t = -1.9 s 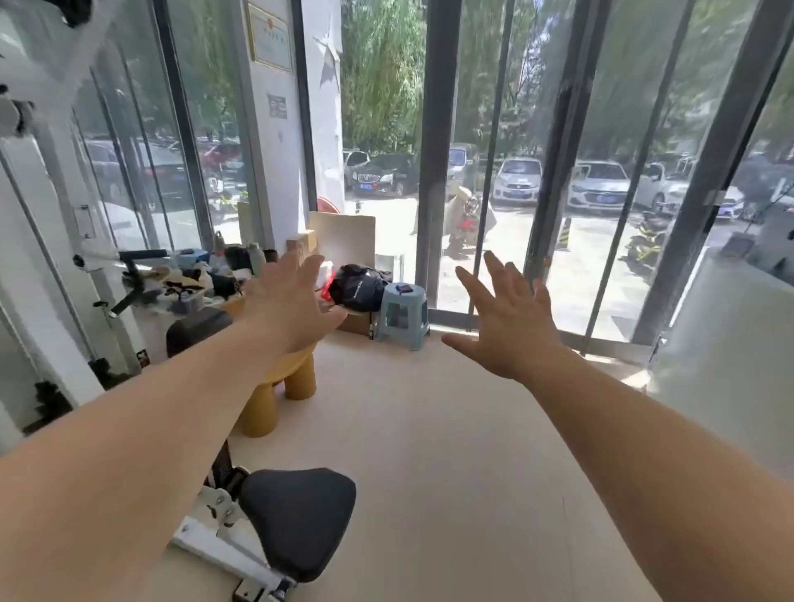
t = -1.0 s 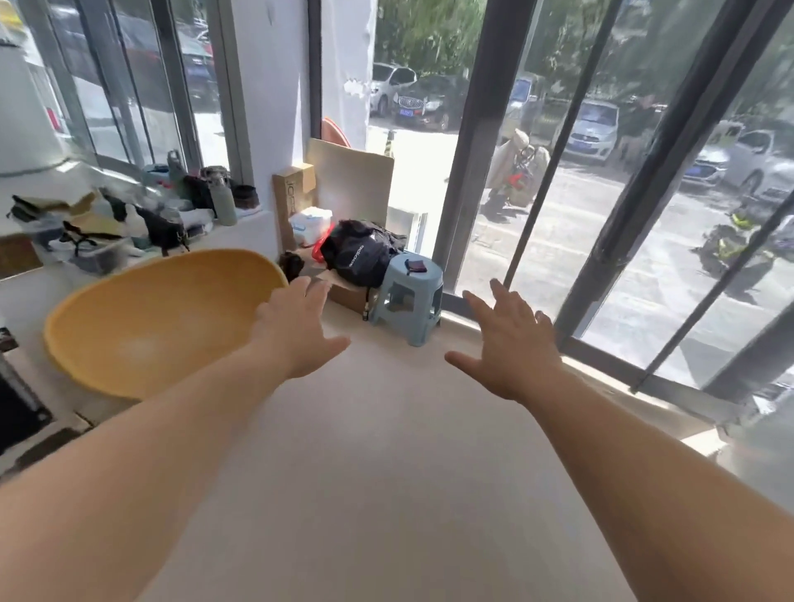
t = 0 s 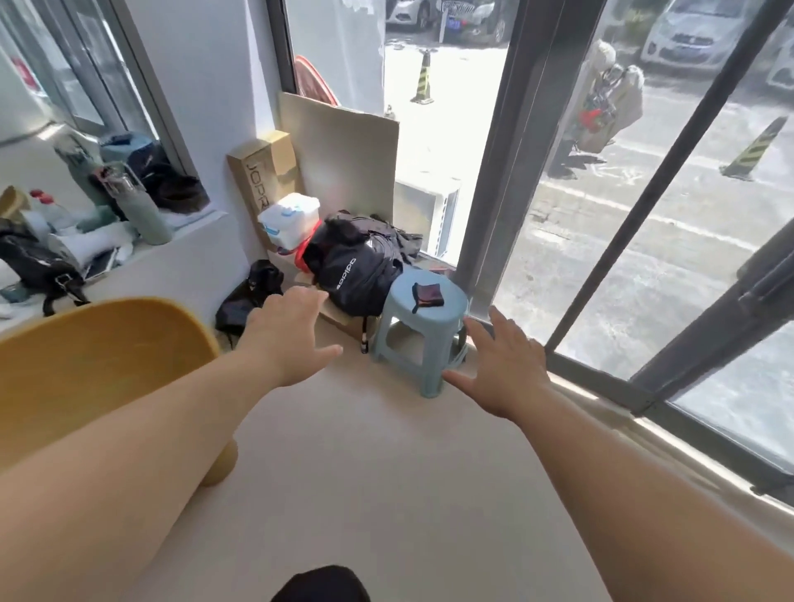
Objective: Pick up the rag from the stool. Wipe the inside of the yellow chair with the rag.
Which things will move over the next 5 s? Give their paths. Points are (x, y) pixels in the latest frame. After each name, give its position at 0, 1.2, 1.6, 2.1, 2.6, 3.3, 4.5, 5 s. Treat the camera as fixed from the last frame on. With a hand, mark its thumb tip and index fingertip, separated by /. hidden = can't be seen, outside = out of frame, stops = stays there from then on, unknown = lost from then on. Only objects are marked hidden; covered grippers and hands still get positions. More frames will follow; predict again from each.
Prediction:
orange and dark brown rag with black trim: (428, 295) (428, 295) (427, 295) (425, 258) (422, 178) (338, 280) outside outside
left hand: (343, 347)/(323, 292) (424, 264)/(414, 265) (419, 293)/(417, 295) (421, 260)/(420, 261) (410, 168)/(415, 163) (308, 283)/(311, 275) outside outside
right hand: (442, 367)/(468, 311) (446, 267)/(443, 262) (442, 290)/(432, 289) (446, 255)/(436, 259) (418, 167)/(404, 167) (344, 253)/(340, 259) outside outside/(6, 424)

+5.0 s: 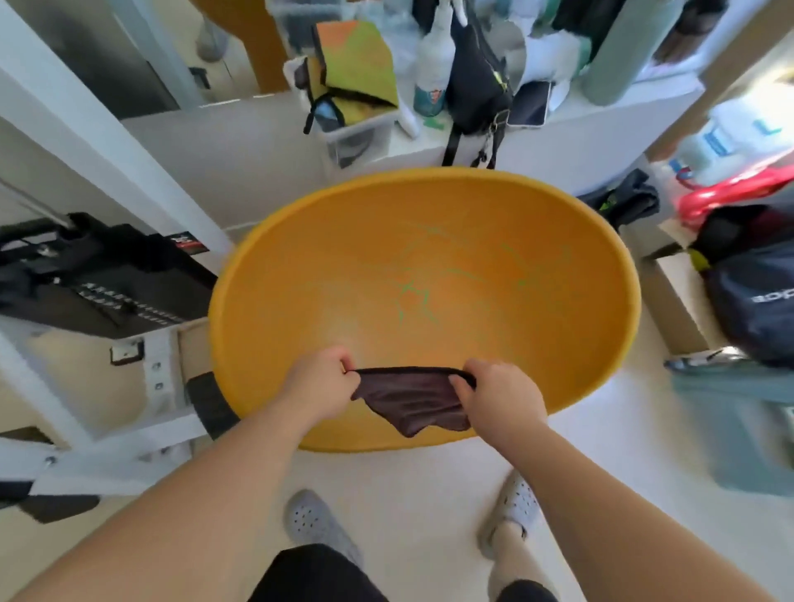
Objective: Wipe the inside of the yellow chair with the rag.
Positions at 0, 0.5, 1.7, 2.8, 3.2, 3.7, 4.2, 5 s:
orange and dark brown rag with black trim: (413, 397) (458, 331) (446, 365) (445, 352) (401, 388) (419, 331) (434, 331) (432, 324)
left hand: (347, 376)/(351, 378) (404, 355)/(404, 354) (377, 407)/(369, 381) (364, 414)/(356, 369) (360, 417)/(356, 366) (355, 422)/(351, 368) (351, 421)/(350, 358) (356, 414)/(348, 356)
right hand: (454, 371)/(468, 387) (469, 372)/(481, 376) (399, 388)/(415, 345) (416, 368)/(428, 333) (381, 432)/(378, 388) (376, 349)/(399, 314) (414, 353)/(423, 316) (398, 338)/(418, 304)

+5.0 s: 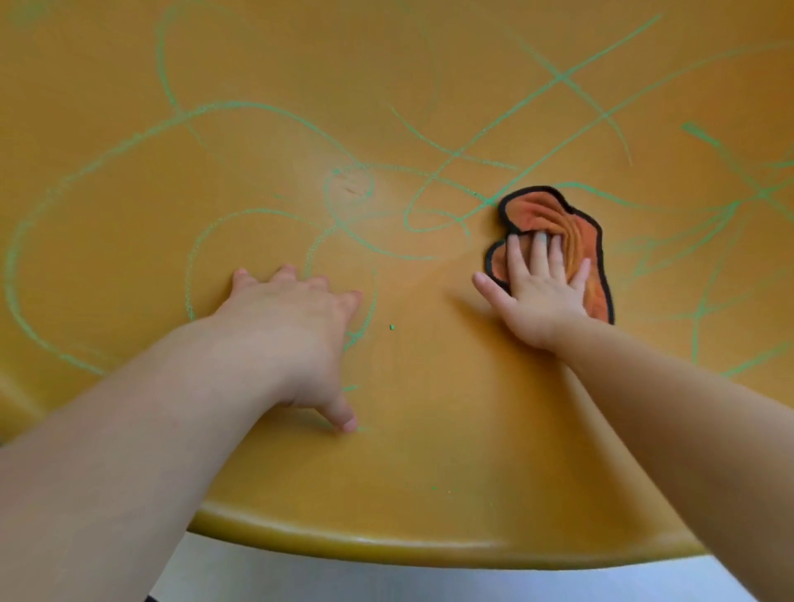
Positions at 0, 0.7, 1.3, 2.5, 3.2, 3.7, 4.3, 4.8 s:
orange and dark brown rag with black trim: (552, 257) (452, 269) (520, 271) (543, 348) (456, 414) (493, 332) (467, 343) (520, 311)
left hand: (359, 432)/(358, 292) (350, 355)/(332, 304) (307, 291)/(291, 303) (363, 345)/(372, 323) (334, 337)/(347, 317) (315, 342)/(314, 326) (319, 337)/(322, 325) (360, 362)/(350, 312)
right hand: (476, 272)/(508, 237) (395, 253)/(447, 211) (468, 259)/(497, 221) (486, 340)/(494, 300) (403, 413)/(429, 333) (438, 323)/(465, 278) (421, 333)/(437, 285) (465, 308)/(481, 261)

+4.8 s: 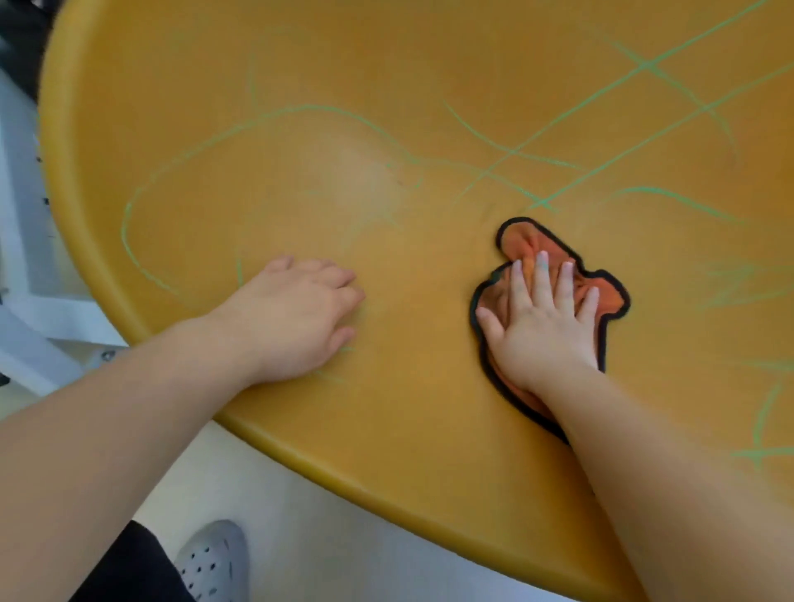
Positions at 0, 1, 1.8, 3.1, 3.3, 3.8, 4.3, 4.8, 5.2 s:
orange and dark brown rag with black trim: (546, 320) (466, 438) (472, 454) (440, 383) (440, 450) (433, 348) (406, 324) (370, 429) (411, 296)
left hand: (355, 328)/(363, 287) (256, 449)/(251, 422) (282, 548)/(278, 488) (285, 561)/(276, 478) (291, 558)/(288, 475) (242, 404)/(214, 359) (154, 328)/(101, 199) (155, 321)/(114, 206) (143, 317)/(46, 177)
right hand: (482, 306)/(517, 263) (407, 426)/(429, 351) (412, 453)/(432, 375) (372, 388)/(418, 314) (378, 483)/(419, 359) (365, 376)/(418, 281) (330, 339)/(398, 259) (314, 436)/(349, 348) (351, 280)/(400, 240)

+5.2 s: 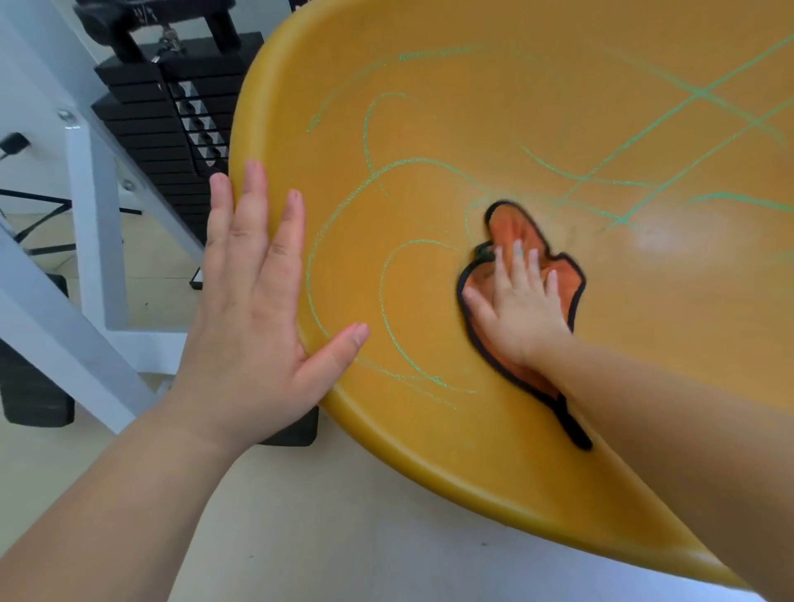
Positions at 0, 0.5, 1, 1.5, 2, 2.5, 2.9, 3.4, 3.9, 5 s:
orange and dark brown rag with black trim: (521, 302) (529, 284) (505, 373) (468, 376) (471, 304) (521, 288) (472, 355) (444, 384) (404, 324) (403, 217)
left hand: (369, 310)/(291, 188) (359, 312)/(299, 193) (343, 315)/(304, 195) (336, 312)/(303, 203) (341, 312)/(289, 195) (345, 311)/(275, 193) (359, 301)/(278, 192) (342, 296)/(281, 197) (364, 299)/(282, 195) (332, 316)/(248, 179)
right hand: (467, 288)/(499, 252) (474, 273)/(510, 231) (464, 378)/(461, 308) (422, 384)/(428, 313) (415, 302)/(460, 244) (454, 276)/(491, 235) (428, 378)/(426, 299) (407, 420)/(395, 327) (350, 337)/(354, 270) (337, 176)/(392, 162)

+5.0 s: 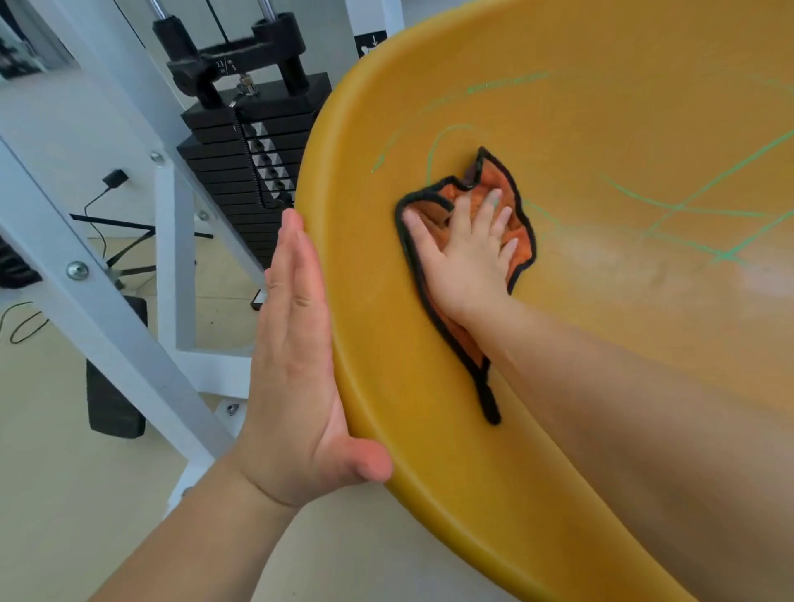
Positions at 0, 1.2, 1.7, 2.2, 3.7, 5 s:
orange and dark brown rag with black trim: (466, 254) (472, 368) (426, 354) (432, 325) (500, 417) (465, 259)
left hand: (403, 405)/(312, 230) (410, 386)/(310, 230) unknown
right hand: (399, 215)/(454, 195) (420, 364)/(455, 272) (371, 338)/(362, 264) (375, 288)/(372, 220) (425, 387)/(416, 302) (399, 239)/(401, 155)

